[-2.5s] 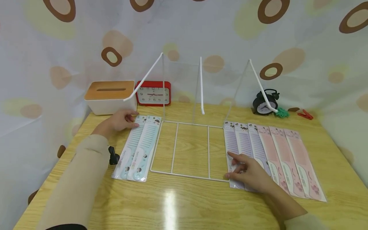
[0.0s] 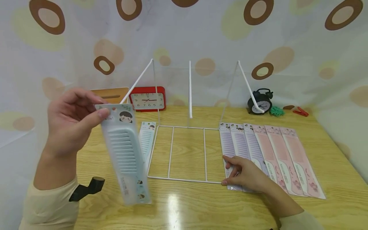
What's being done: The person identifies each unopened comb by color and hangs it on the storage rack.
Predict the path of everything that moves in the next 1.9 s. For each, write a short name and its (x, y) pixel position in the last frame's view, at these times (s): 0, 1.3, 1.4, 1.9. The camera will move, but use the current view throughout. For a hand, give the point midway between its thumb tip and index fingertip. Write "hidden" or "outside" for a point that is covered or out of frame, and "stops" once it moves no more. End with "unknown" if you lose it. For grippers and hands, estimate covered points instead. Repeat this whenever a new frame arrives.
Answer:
packaged light blue comb: (127, 157) (146, 111) (147, 110) (155, 97)
left hand: (112, 109) (141, 80) (144, 77) (150, 70)

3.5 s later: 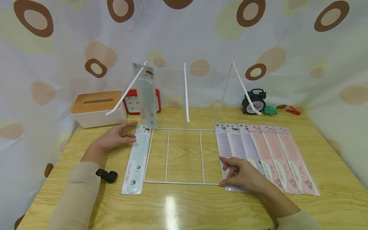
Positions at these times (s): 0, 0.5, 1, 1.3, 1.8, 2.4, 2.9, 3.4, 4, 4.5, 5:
packaged light blue comb: (137, 158) (135, 164) (126, 167) (117, 163) (118, 152) (126, 146) (129, 133) (144, 108) stops
left hand: (144, 131) (143, 132) (126, 128) (116, 126) (112, 117) (116, 110) (126, 104) (141, 105) (141, 104) (143, 136) (153, 163)
right hand: (223, 167) (222, 168) (222, 167) (222, 167) (222, 167) (222, 167) (222, 167) (222, 167) (222, 167) (227, 151) (223, 130)

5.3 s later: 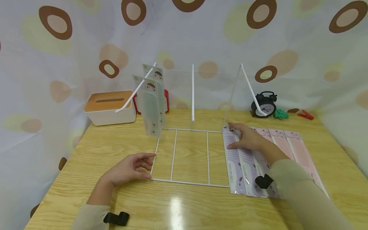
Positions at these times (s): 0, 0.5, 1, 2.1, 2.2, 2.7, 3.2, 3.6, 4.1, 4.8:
packaged purple comb: (233, 158) (233, 157) (235, 153) (202, 172) (196, 166) (189, 146) (187, 114) (186, 103) stops
right hand: (230, 133) (231, 124) (237, 114) (220, 128) (211, 124) (201, 108) (200, 83) (200, 78) (209, 92) (232, 122)

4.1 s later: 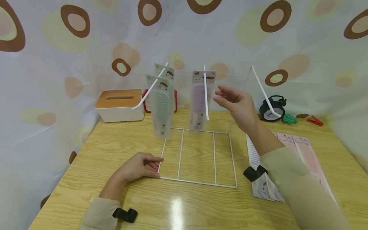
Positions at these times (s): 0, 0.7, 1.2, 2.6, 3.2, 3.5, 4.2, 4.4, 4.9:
packaged purple comb: (256, 163) (256, 163) (256, 163) (261, 155) (237, 158) (205, 159) (200, 154) (199, 145) (197, 118)
right hand: (219, 94) (241, 124) (249, 134) (268, 116) (252, 136) (223, 129) (210, 116) (211, 110) (214, 99)

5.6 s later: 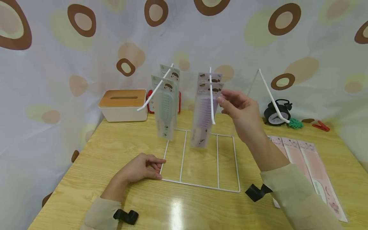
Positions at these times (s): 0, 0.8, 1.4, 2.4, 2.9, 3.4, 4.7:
packaged purple comb: (276, 172) (276, 172) (276, 172) (274, 168) (274, 165) (274, 162) (211, 159)
right hand: (222, 96) (245, 119) (260, 129) (263, 133) (269, 124) (277, 119) (228, 130)

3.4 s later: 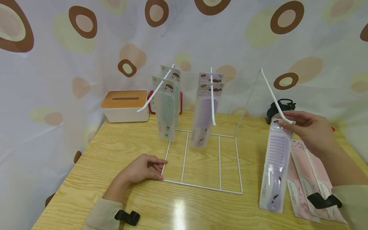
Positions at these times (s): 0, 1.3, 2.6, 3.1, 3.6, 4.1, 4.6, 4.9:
packaged purple comb: (277, 164) (211, 161) (206, 129) stops
right hand: (280, 119) (230, 131) (224, 106) (232, 118) (251, 128) (267, 132) (280, 139) (277, 144)

